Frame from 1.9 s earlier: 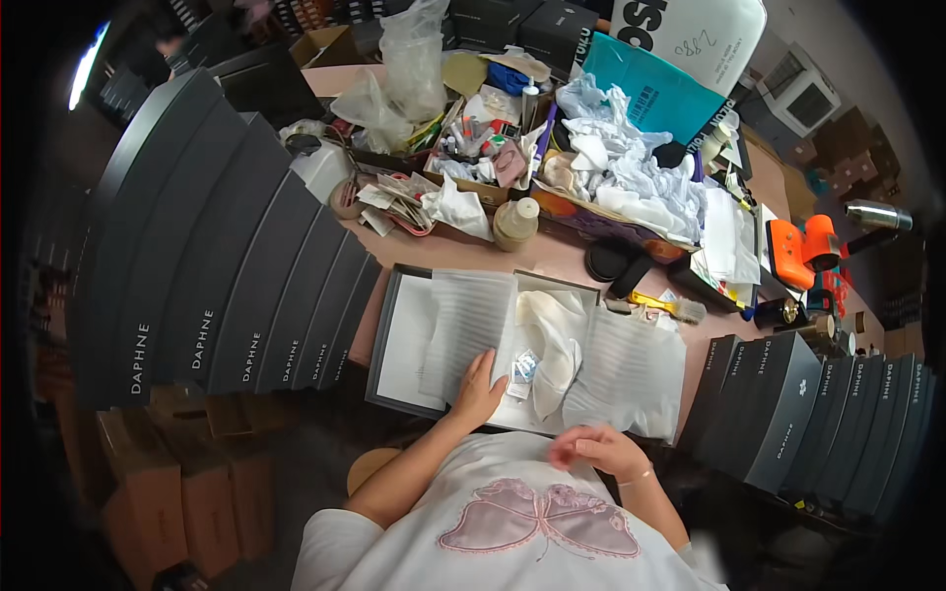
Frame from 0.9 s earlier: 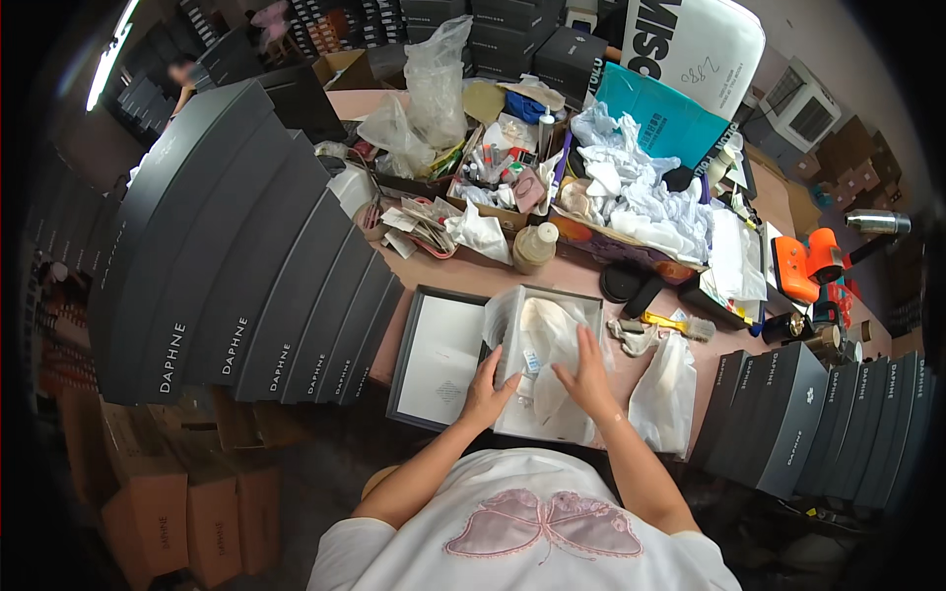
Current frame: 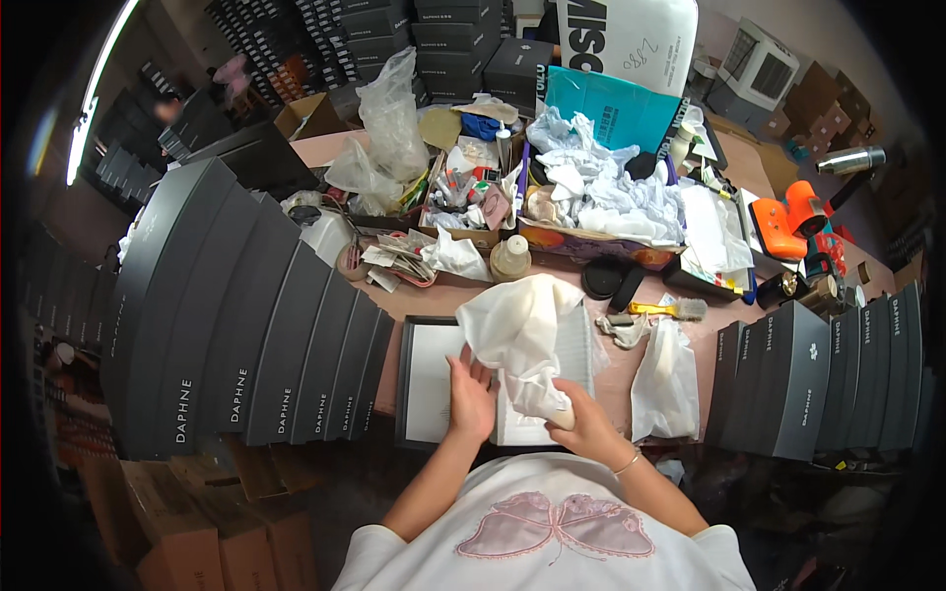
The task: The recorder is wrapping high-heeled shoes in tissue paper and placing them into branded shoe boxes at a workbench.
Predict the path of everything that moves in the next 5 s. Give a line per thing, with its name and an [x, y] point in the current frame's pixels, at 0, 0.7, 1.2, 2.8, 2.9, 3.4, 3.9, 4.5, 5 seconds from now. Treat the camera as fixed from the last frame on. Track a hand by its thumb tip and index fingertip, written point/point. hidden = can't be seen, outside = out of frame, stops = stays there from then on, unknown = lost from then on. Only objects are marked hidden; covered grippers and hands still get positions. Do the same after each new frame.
cream satin high heel with pearl strap: [532, 359] [647, 315] [523, 410] [506, 424] [513, 425] [509, 408] [515, 433] [517, 427] [500, 423]
white tissue shoe bag: [520, 337] [556, 374] [550, 360] stops
crumpled white stuffing paper: hidden hidden [523, 387] [493, 400] [499, 398] [551, 356] [551, 356] [551, 356] [542, 354]
left hand: [463, 358]/[484, 345] [562, 405]/[553, 402] [519, 418]/[526, 402] [466, 407]/[494, 402] [475, 406]/[497, 402] [464, 399]/[498, 388] [490, 351]/[493, 351] [486, 358]/[492, 349] [473, 370]/[485, 355]
right hand: [550, 430]/[552, 381] [639, 401]/[651, 356] [558, 406]/[545, 374] [502, 417]/[498, 405] [499, 411]/[500, 402] [488, 413]/[492, 395] [472, 398]/[476, 366] [476, 431]/[474, 390] [535, 367]/[535, 360]

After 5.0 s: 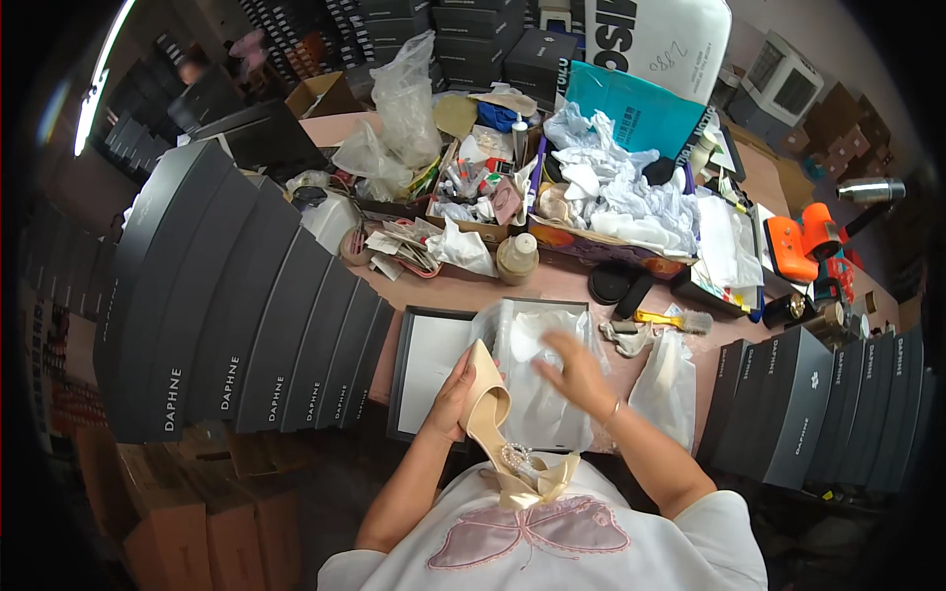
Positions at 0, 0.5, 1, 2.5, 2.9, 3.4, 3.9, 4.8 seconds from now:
cream satin high heel with pearl strap: [495, 428] [507, 416] [481, 416] [548, 418] [548, 364] stops
cream satin high heel with ribbon: [667, 387] [667, 387] [667, 387] [667, 387] [658, 391] [584, 383] [530, 381] [542, 365]
white tissue shoe bag: [664, 392] [664, 392] [664, 392] [664, 392] [657, 393] [574, 383] [513, 394] [424, 339]
crumpled white stuffing paper: [544, 358] [536, 355] [528, 353] [535, 386] hidden hidden hidden hidden
white toe insert: [525, 343] [499, 395] [480, 397] hidden hidden hidden hidden hidden
left hand: [472, 368]/[486, 353] [473, 401]/[506, 397] [469, 404]/[489, 402] [524, 395]/[544, 403] [550, 389]/[543, 361] [533, 389]/[545, 385] [479, 381]/[497, 369] [482, 372]/[494, 351]
right hand: [535, 370]/[535, 362] [504, 421]/[506, 412] [519, 366]/[527, 359] [537, 392]/[558, 355] [647, 416]/[657, 408] [557, 420]/[556, 412] [529, 417]/[535, 379] [608, 382]/[604, 361]

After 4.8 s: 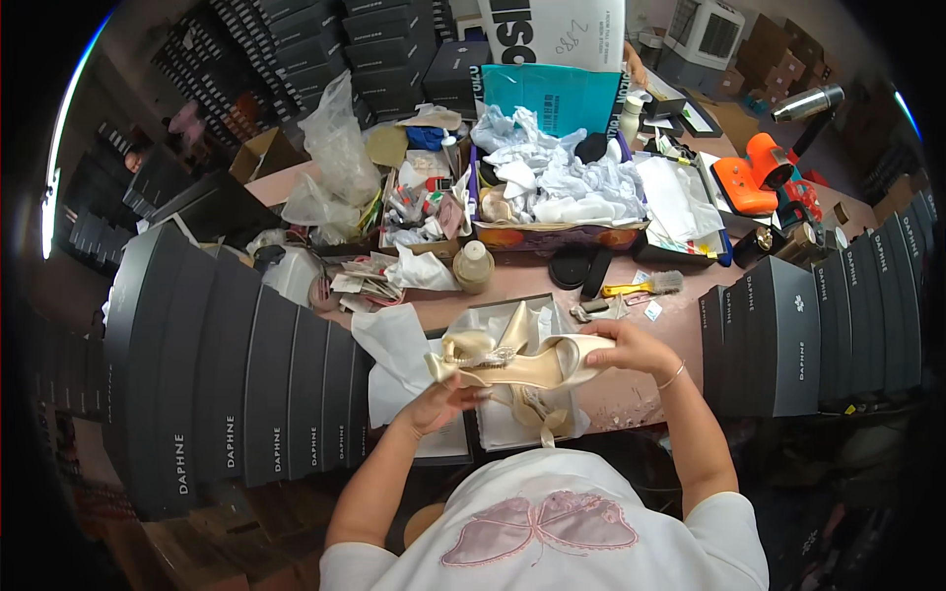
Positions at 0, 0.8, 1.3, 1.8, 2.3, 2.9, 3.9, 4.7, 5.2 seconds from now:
cream satin high heel with ribbon: [517, 363] [507, 427] [512, 429] [514, 425] [514, 428] [501, 429] [516, 425] [512, 434] [512, 437]
crumpled white stuffing paper: hidden [485, 403] [492, 406] [498, 404] [500, 411] [535, 355] hidden hidden hidden
white toe insert: hidden hidden hidden hidden hidden [480, 410] [537, 377] stops
left hand: [464, 384]/[473, 362] [465, 401]/[509, 392] [467, 408]/[506, 396] [469, 405]/[503, 394] [472, 411]/[486, 401] [456, 411]/[492, 399] [465, 407]/[499, 399] [463, 373]/[467, 365] [463, 375]/[472, 366]
right hand: [586, 364]/[580, 345] [501, 412]/[497, 398] [506, 419]/[502, 399] [504, 423]/[504, 392] [497, 433]/[499, 404] [542, 374]/[542, 349] [481, 433]/[483, 417] [459, 415]/[456, 388] [484, 435]/[481, 421]

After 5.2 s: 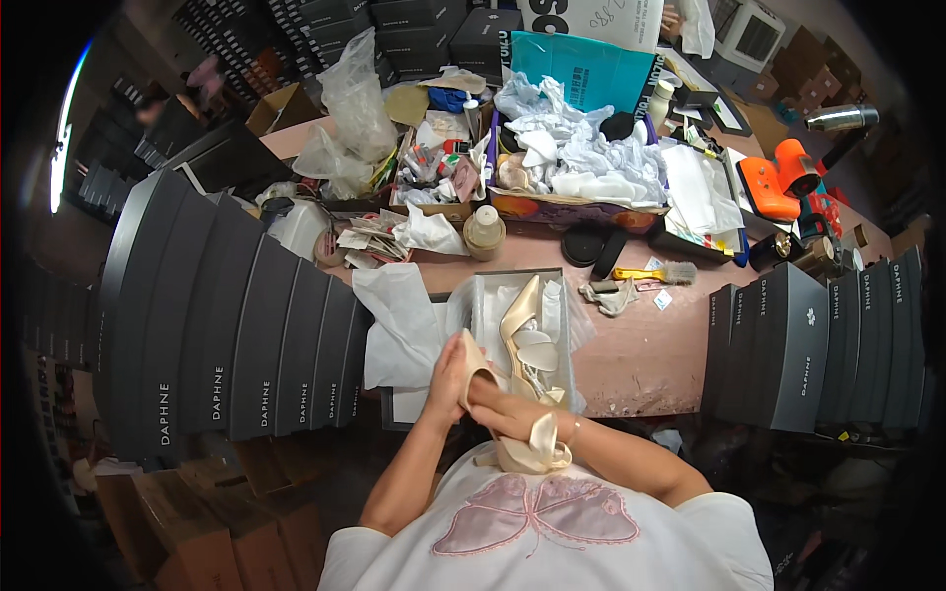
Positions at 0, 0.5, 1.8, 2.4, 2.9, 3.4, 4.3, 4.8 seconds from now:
cream satin high heel with ribbon: [504, 411] [507, 401] [500, 401] [504, 397] [506, 395] [498, 401] [504, 386] [517, 386]
crumpled white stuffing paper: hidden hidden hidden hidden hidden [534, 329] [525, 372] [519, 358]
white toe insert: [537, 350] [547, 380] [493, 379] [493, 382] [491, 372] [488, 382] [494, 364] hidden
left hand: [460, 341]/[471, 333] [469, 379]/[504, 374] [471, 377]/[485, 377] [484, 383]/[502, 378] [482, 376]/[498, 369] [473, 386]/[499, 384] [481, 368]/[500, 364] [511, 372]/[525, 366]
right hand: [475, 406]/[474, 391] [546, 383]/[551, 376] [500, 388]/[496, 365] [499, 407]/[503, 378] [511, 388]/[506, 369] [528, 341]/[535, 312] [519, 383]/[517, 358] [515, 359]/[525, 321]

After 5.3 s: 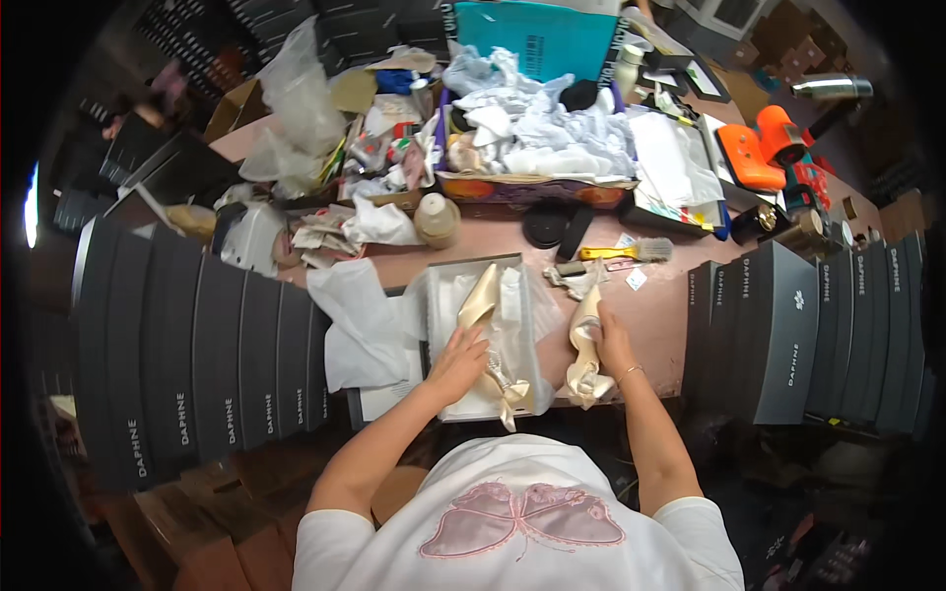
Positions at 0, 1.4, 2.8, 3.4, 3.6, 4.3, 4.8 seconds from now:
cream satin high heel with pearl strap: [482, 343] [439, 359] [448, 333] [438, 394] [430, 403] [423, 379] [402, 381]
cream satin high heel with ribbon: [587, 347] [511, 344] [597, 324] [577, 341] stops
left hand: [477, 363]/[485, 354] [454, 393]/[473, 381] [465, 375]/[470, 362] [343, 366]/[365, 351] [322, 365]/[358, 347] [417, 353]/[403, 333] [408, 336]/[430, 312]
right hand: [596, 329]/[601, 301] [512, 399]/[508, 392] [597, 319]/[621, 287] [514, 357]/[501, 339] [517, 399]/[515, 345] [490, 429]/[490, 405] [479, 440]/[481, 419]

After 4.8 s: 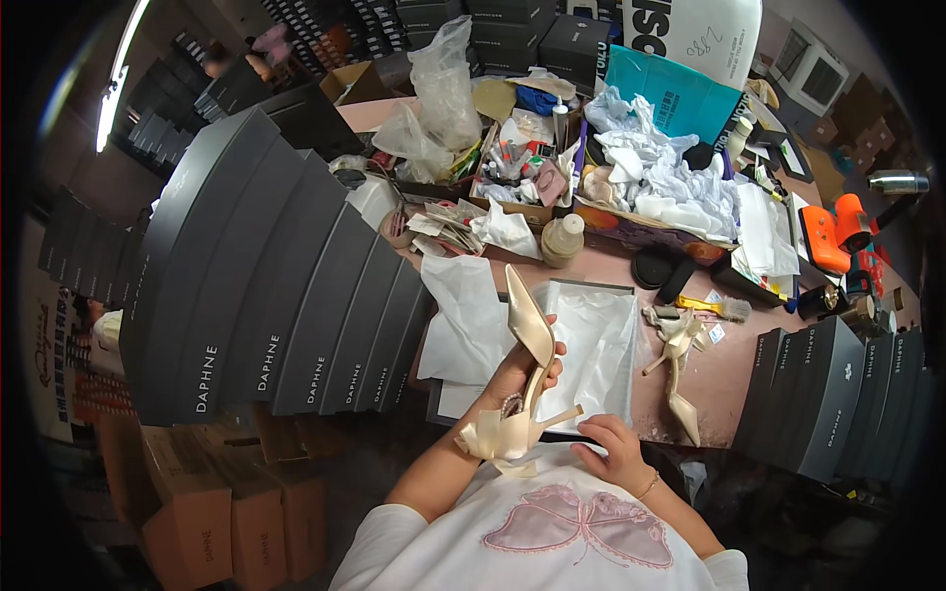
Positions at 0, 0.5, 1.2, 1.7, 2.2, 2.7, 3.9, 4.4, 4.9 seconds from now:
cream satin high heel with pearl strap: [528, 377] [532, 385] [601, 397] [564, 382] [552, 389] [597, 338] [690, 421] [574, 360] hidden
cream satin high heel with ribbon: [678, 377] [678, 377] [678, 377] [678, 377] [678, 377] [678, 377] [678, 377] [678, 377] [628, 358]
white tissue shoe bag: [587, 355] [587, 355] [587, 355] [587, 355] [587, 355] hidden [600, 365] [522, 258] [564, 343]
white tissue shoe bag: [463, 319] [463, 319] [472, 316] [478, 320] [476, 349] [584, 324] [686, 418] [584, 362] hidden
left hand: [537, 337]/[554, 321] [551, 346]/[572, 335] [493, 298]/[483, 277] [483, 364]/[475, 372] [488, 374]/[490, 355] [589, 412]/[614, 390] [621, 298]/[617, 298] [567, 361]/[542, 366] [625, 405]/[624, 381]
right hand: [573, 449]/[583, 429] [579, 444]/[585, 431] [617, 458]/[612, 414] [623, 394]/[574, 372] [606, 377]/[557, 388] [567, 396]/[568, 370] [690, 435]/[686, 412] [592, 392]/[618, 356] [625, 427]/[637, 396]

